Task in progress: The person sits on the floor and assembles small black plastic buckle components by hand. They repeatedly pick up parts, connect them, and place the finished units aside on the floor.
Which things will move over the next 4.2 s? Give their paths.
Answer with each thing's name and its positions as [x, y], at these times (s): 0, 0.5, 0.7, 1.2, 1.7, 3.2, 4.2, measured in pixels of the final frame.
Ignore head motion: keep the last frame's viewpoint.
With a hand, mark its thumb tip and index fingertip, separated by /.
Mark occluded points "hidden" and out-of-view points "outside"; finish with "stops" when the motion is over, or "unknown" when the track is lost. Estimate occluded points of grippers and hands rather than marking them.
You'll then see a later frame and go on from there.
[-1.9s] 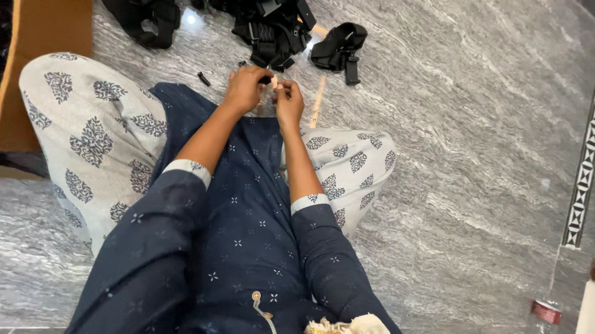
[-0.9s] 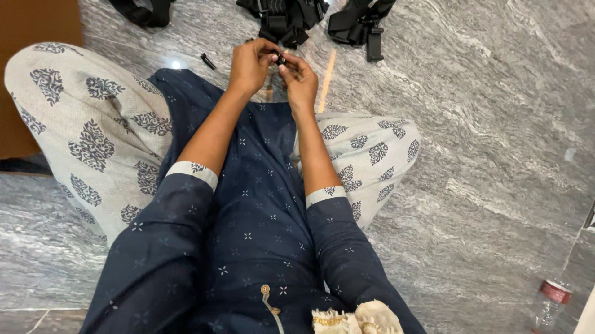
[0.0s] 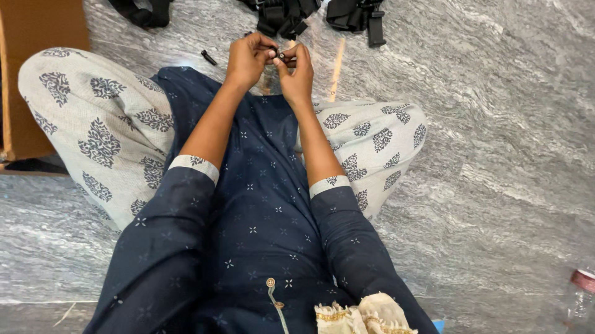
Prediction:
right hand: [275, 60]/[287, 56] [276, 58]/[282, 50] [272, 61]/[281, 55] [269, 58]/[289, 60] [273, 58]/[279, 52] [278, 60]/[290, 59] [286, 47]/[279, 55]

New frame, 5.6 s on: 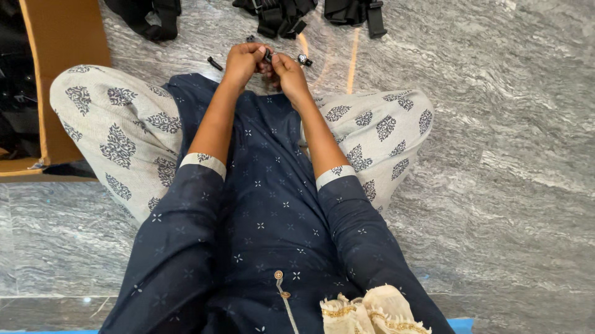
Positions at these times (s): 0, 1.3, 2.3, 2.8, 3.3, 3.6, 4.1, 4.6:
small black plastic buckle piece: [268, 57] [273, 49] [289, 76] [305, 114] [308, 90] [302, 61] [273, 60] [279, 52]
black plastic part with metal nut: [305, 60] [305, 60] [305, 60] [305, 60] [291, 69] [285, 72] [255, 69] [249, 58]
left hand: [264, 46]/[271, 50] [270, 47]/[273, 46] [288, 56]/[285, 57] outside unknown
right hand: [274, 54]/[265, 64] [274, 51]/[274, 65] [289, 84]/[292, 91] [295, 111]/[298, 116] [299, 88]/[303, 89] [291, 65]/[301, 55] [268, 67]/[266, 55] [274, 56]/[276, 45]

